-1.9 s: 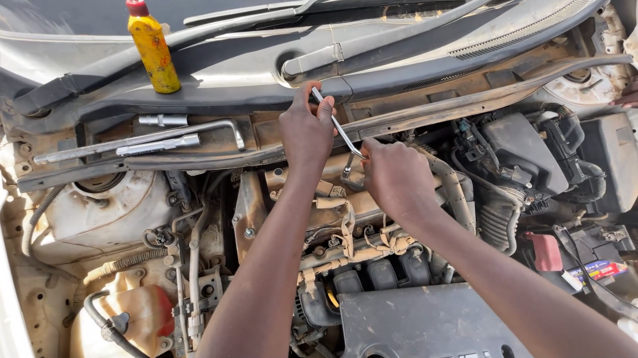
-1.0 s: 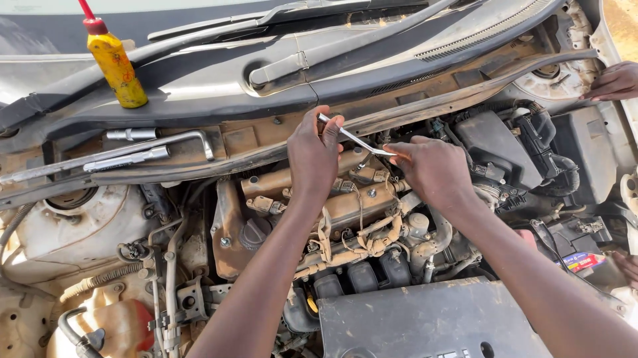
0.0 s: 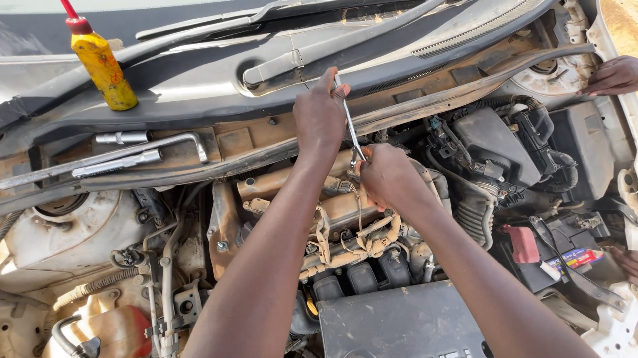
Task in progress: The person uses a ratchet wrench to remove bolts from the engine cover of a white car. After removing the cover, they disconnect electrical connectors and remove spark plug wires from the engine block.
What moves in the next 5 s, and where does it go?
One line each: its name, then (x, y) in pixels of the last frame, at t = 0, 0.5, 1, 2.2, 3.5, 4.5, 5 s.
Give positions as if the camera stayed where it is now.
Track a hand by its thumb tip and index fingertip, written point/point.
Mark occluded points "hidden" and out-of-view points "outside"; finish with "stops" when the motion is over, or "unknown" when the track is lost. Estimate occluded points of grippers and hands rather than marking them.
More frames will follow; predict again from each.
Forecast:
Y-shaped chrome socket wrench: (357, 148) (364, 149) (359, 146) (433, 80) (439, 72) (420, 72) (420, 72)
left hand: (343, 82)/(332, 72) (349, 90)/(341, 75) (355, 87)/(357, 72) (346, 179)/(350, 172) (348, 175)/(345, 171) (315, 177)/(316, 177) (315, 184)/(312, 184)
right hand: (366, 169)/(360, 158) (379, 173)/(369, 159) (363, 163)/(362, 153) (435, 104)/(432, 96) (437, 71)/(434, 69) (388, 138)/(388, 132) (351, 171)/(349, 167)

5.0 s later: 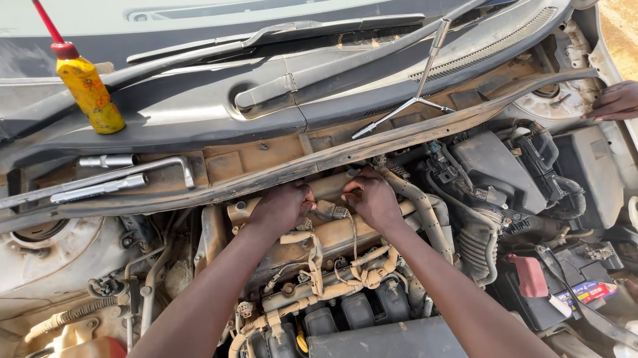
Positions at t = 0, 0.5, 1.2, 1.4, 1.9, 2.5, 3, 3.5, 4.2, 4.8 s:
left hand: (310, 210)/(307, 209) (311, 206)/(307, 204) (310, 206)/(307, 202) (311, 206)/(309, 203) (313, 207)/(308, 203) (313, 205)/(311, 203) (314, 207)/(310, 202) (314, 207)/(309, 203) (316, 208)/(312, 203) (322, 205)/(316, 195)
right hand: (347, 196)/(346, 191) (349, 197)/(349, 192) (347, 197)/(348, 191) (349, 196)/(349, 190) (349, 196)/(351, 190) (351, 195)/(346, 191) (348, 196)/(348, 189) (347, 195)/(349, 189) (347, 196)/(346, 189) (372, 203)/(370, 193)

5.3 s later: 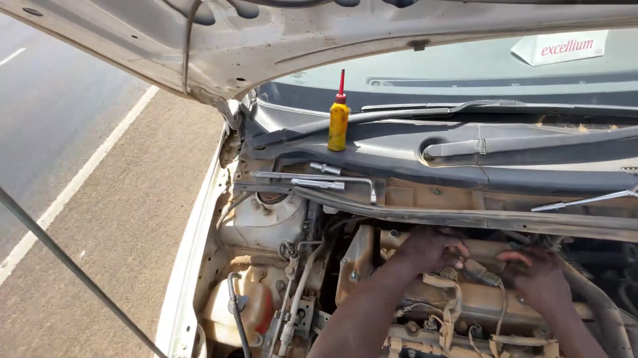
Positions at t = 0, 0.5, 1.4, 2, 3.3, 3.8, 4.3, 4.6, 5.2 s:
small steel bolt: hidden hidden hidden hidden hidden hidden (418, 232) (409, 203) (407, 184)
small steel bolt: hidden hidden hidden hidden hidden hidden (455, 239) (453, 201) (412, 184)
left hand: (461, 264)/(462, 255) (417, 254)/(414, 246) (418, 250)/(417, 244) (420, 254)/(416, 241) (421, 253)/(419, 240) (421, 253)/(416, 240) (425, 239)/(421, 235) (430, 208)/(420, 202) (343, 244)/(348, 238)
right hand: (504, 268)/(500, 262) (449, 251)/(454, 247) (451, 251)/(454, 245) (454, 251)/(451, 242) (452, 251)/(454, 244) (451, 247)/(453, 241) (458, 245)/(454, 236) (455, 200)/(459, 193) (381, 244)/(388, 241)

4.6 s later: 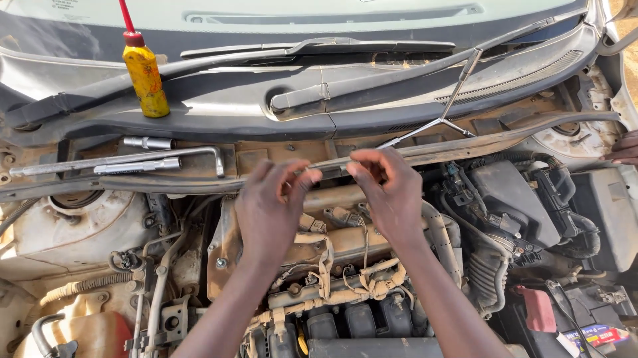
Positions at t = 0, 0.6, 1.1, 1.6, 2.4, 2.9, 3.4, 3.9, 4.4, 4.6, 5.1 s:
small steel bolt: (307, 173) (302, 152) stops
small steel bolt: (351, 163) (308, 151) stops
left hand: (324, 179)/(313, 174) (247, 231)/(252, 223) (251, 228)/(249, 224) (249, 224)/(249, 212) (253, 226)/(244, 225) (241, 228)/(250, 218) (247, 225)/(250, 219) (248, 228)/(247, 219) (251, 225)/(255, 206) (249, 223)/(251, 214) (249, 227)/(246, 223)
right hand: (347, 166)/(351, 157) (290, 220)/(296, 215) (291, 223)/(291, 220) (295, 220)/(296, 216) (291, 220)/(294, 217) (290, 219)/(294, 216) (290, 220)/(291, 215) (290, 221)/(289, 215) (291, 219)/(290, 215) stops

